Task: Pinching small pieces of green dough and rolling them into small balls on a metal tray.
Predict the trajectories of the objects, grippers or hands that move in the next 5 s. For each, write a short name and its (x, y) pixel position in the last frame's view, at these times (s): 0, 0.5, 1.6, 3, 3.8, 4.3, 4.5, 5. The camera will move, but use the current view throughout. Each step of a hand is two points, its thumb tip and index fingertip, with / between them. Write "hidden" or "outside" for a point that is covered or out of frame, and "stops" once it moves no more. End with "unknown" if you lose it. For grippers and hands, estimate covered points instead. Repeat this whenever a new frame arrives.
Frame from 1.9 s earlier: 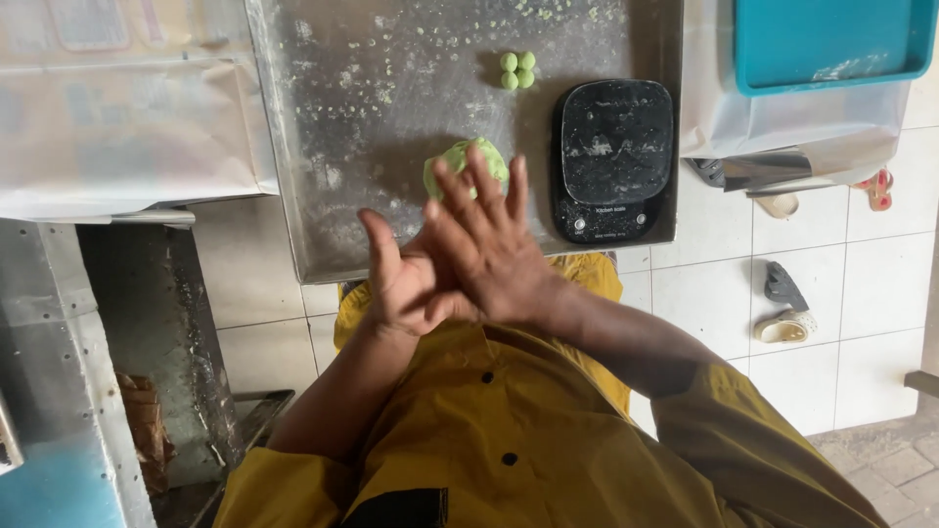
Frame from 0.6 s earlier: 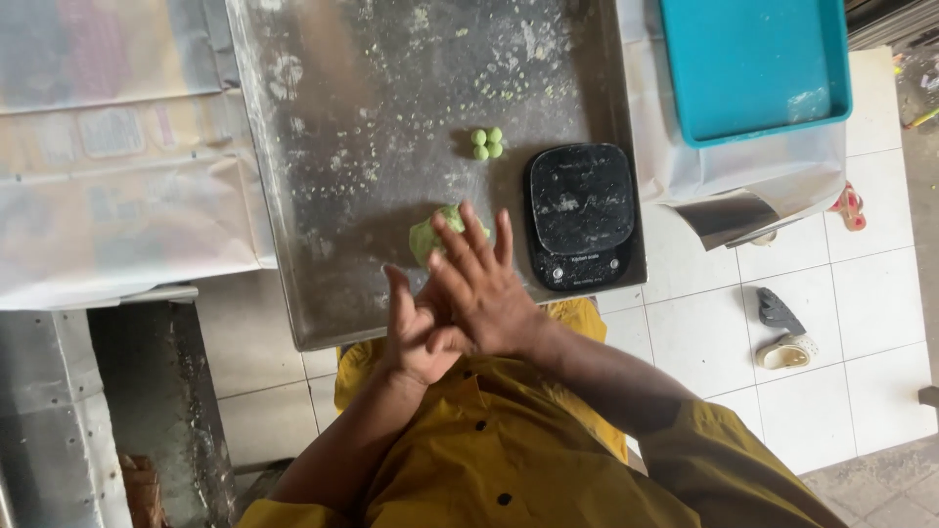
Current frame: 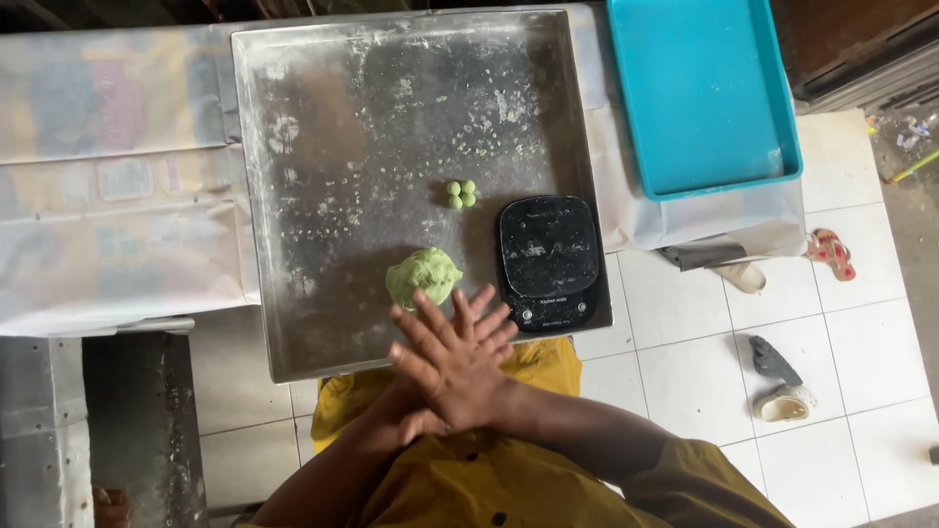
small green dough ball: hidden hidden (461, 324) (446, 325) (449, 304) (449, 312) (450, 316) (450, 326)
left hand: (440, 296)/(478, 280) (436, 277)/(508, 263) (398, 260)/(481, 251) (396, 257)/(487, 247) (382, 266)/(470, 253) (349, 419)/(331, 312) (368, 281)/(450, 259) (411, 260)/(494, 264)
right hand: (402, 443)/(382, 345) (425, 421)/(412, 311) (519, 324)/(464, 216) (537, 287)/(511, 180) (465, 315)/(448, 202) (385, 346)/(390, 232) (390, 358)/(394, 247) (472, 277)/(460, 211)

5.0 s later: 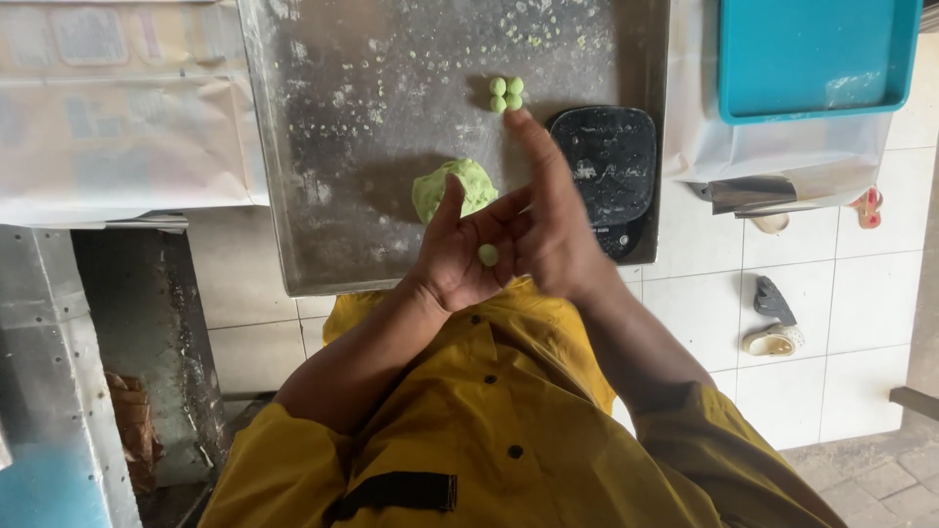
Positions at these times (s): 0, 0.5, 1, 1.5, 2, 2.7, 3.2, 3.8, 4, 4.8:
left hand: (447, 175)/(546, 188) (460, 236)/(519, 181) (435, 186)/(528, 190) (444, 187)/(542, 188) (402, 306)/(397, 202) (442, 188)/(534, 197) (405, 198)/(491, 220) (365, 330)/(366, 185) (380, 194)/(461, 176) (396, 165)/(474, 152)
right hand: (531, 205)/(522, 118) (416, 347)/(405, 236) (414, 330)/(405, 201) (435, 269)/(446, 139) (463, 226)/(458, 125) (545, 207)/(515, 110) (427, 276)/(442, 160) (391, 336)/(382, 207) (389, 350)/(374, 229) (429, 326)/(424, 203)

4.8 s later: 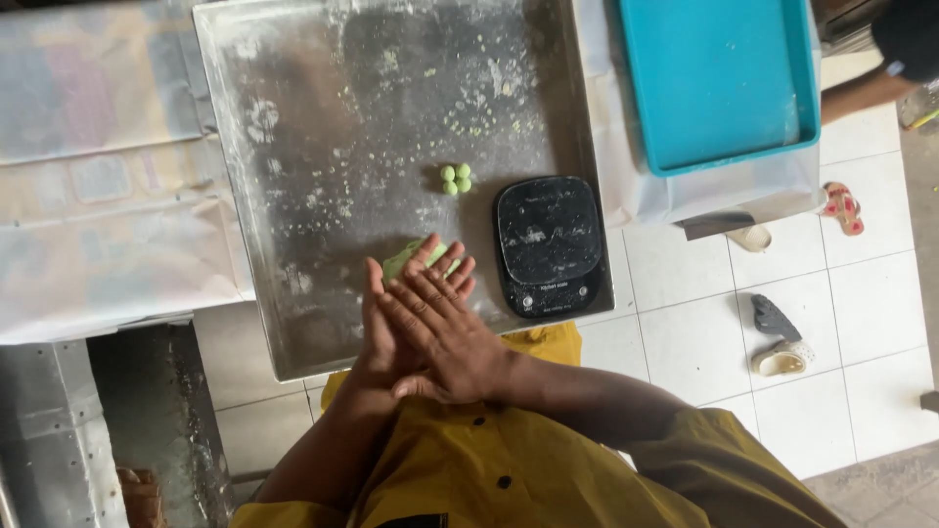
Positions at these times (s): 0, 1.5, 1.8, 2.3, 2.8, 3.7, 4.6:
small green dough ball: hidden (457, 300) (454, 309) (431, 307) (463, 173) (453, 176) (454, 173)
left hand: (360, 263)/(429, 240) (392, 294)/(460, 279) (417, 305)/(451, 281) (425, 317)/(430, 300) (401, 350)/(418, 330) (401, 343)/(416, 332) (400, 341)/(413, 336)
right hand: (394, 405)/(382, 296) (456, 325)/(463, 280) (448, 322)/(452, 300) (425, 326)/(418, 309) (467, 184)/(460, 163) (445, 197)/(433, 163) (452, 204)/(435, 145)

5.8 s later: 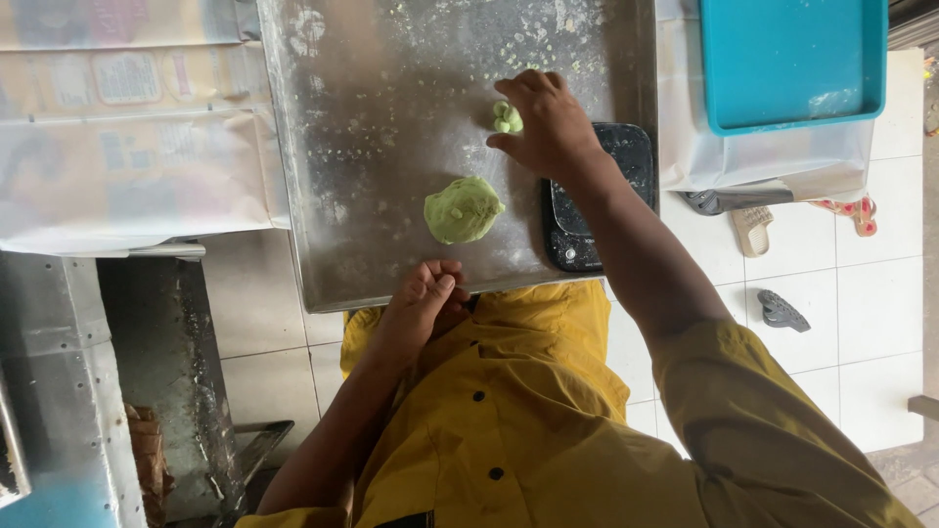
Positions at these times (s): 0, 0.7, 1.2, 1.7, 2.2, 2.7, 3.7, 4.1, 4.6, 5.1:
small green dough piece: hidden hidden hidden hidden (564, 183) (603, 173) (595, 183) (600, 185) (603, 182) (530, 243)
left hand: (447, 280)/(459, 273) (477, 231)/(483, 180) (493, 226)/(484, 185) (491, 222)/(485, 188) (494, 226)/(487, 181) (494, 227)/(484, 177) (497, 220)/(496, 210) (460, 217)/(470, 195) (457, 221)/(457, 199) (527, 249)/(526, 227)
right hand: (492, 145)/(500, 84) (473, 221)/(475, 200) (496, 223)/(491, 182) (484, 212)/(479, 207) (559, 201)/(565, 174) (594, 184)/(608, 164) (602, 189)/(599, 177) (608, 191)/(597, 173) (598, 176)/(606, 167) (531, 246)/(526, 234)

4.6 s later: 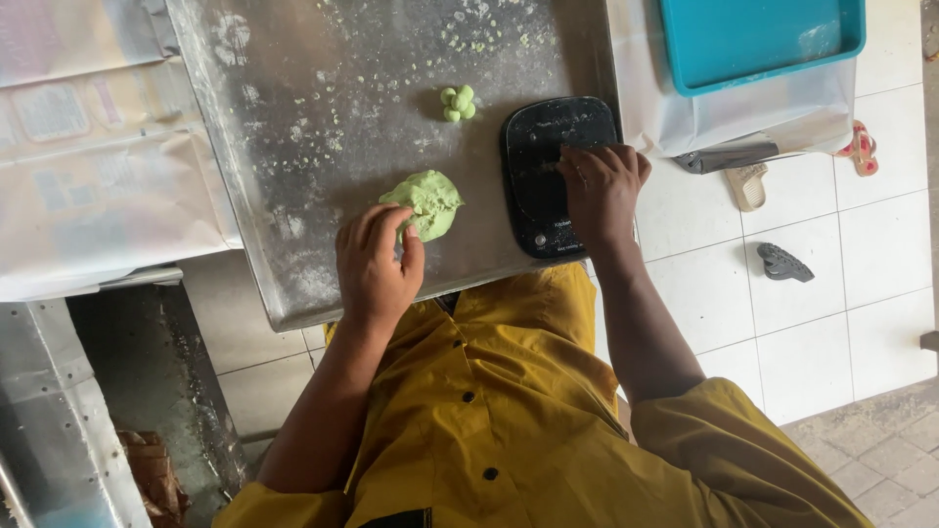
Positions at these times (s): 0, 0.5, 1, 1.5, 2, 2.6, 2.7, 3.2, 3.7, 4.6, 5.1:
small green dough piece: (563, 166) (482, 245) (477, 250) (474, 251) (489, 248) (471, 267) (466, 271) (457, 286) (461, 301) hidden hidden
left hand: (410, 227)/(407, 205) (479, 252)/(474, 230) (467, 257)/(463, 240) (475, 260)/(470, 248) (484, 256)/(490, 244) (463, 270)/(470, 262) (465, 277)/(462, 265) (451, 286)/(454, 276) (463, 309)/(462, 283) (458, 279)/(459, 276) (450, 285)/(452, 281)
right hand: (557, 160)/(564, 149) (483, 248)/(479, 235) (481, 262)/(486, 236) (479, 257)/(487, 220) (490, 252)/(496, 243) (472, 274)/(473, 260) (466, 278)/(466, 268) (469, 285)/(459, 277) (467, 308)/(464, 260) (453, 289)/(449, 283) (451, 294)/(448, 279)

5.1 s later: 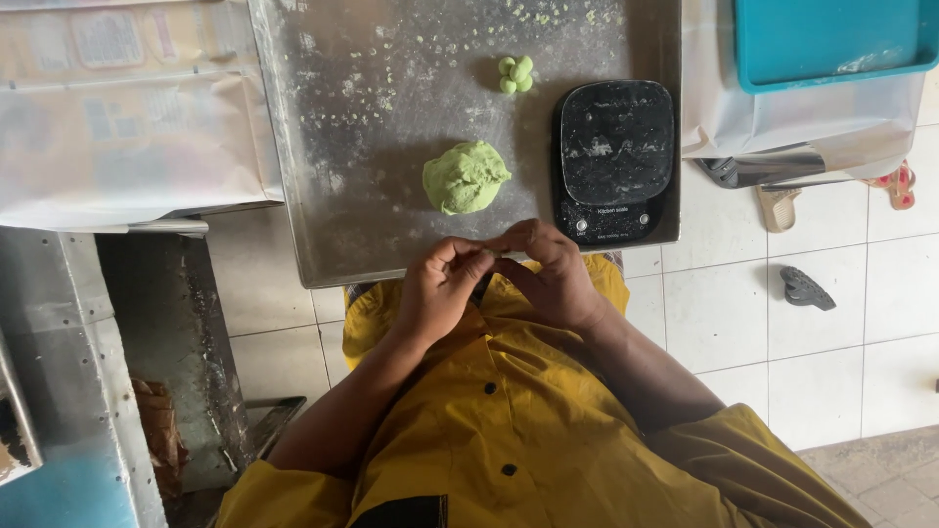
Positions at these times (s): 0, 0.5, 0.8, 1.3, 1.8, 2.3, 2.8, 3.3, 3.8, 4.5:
small green dough piece: hidden (496, 281) (500, 254) (489, 244) (497, 248) (510, 275) (496, 248) (488, 250) (505, 255) (500, 247)
left hand: (487, 255)/(489, 252) (496, 270)/(489, 262) (493, 260)/(488, 242) (491, 247)/(495, 249) (493, 248)/(490, 248) (507, 271)/(508, 280) (499, 255)/(497, 243) (490, 252)/(493, 243) (484, 248)/(489, 238) (498, 248)/(503, 237)
right hand: (488, 263)/(488, 247) (494, 297)/(488, 266) (498, 262)/(501, 250) (491, 259)/(489, 241) (502, 263)/(503, 239) (513, 287)/(501, 251) (498, 250)/(502, 237) (494, 256)/(495, 245) (497, 263)/(495, 240) (513, 248)/(504, 238)

